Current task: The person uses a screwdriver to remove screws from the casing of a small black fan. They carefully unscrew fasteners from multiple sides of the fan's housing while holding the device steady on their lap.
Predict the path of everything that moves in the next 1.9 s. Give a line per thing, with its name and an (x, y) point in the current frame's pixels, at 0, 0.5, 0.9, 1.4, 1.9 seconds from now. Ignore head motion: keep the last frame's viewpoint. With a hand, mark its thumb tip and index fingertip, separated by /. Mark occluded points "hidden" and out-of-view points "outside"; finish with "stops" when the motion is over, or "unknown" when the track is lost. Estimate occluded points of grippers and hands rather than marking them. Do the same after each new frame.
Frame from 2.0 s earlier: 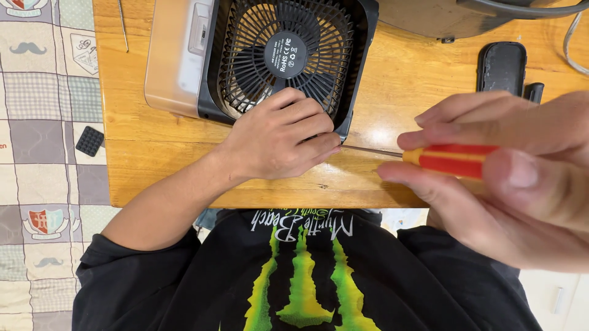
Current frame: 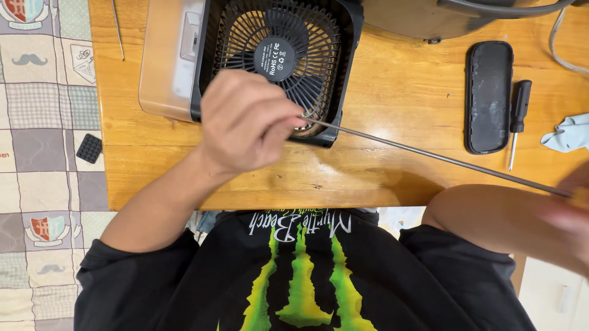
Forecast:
long screwdriver with orange and red handle: hidden (458, 135) (416, 109) stops
left hand: (302, 124)/(298, 113) (300, 120)/(288, 112) (287, 104)/(268, 108) (270, 101)/(246, 110) (203, 121)/(142, 108)

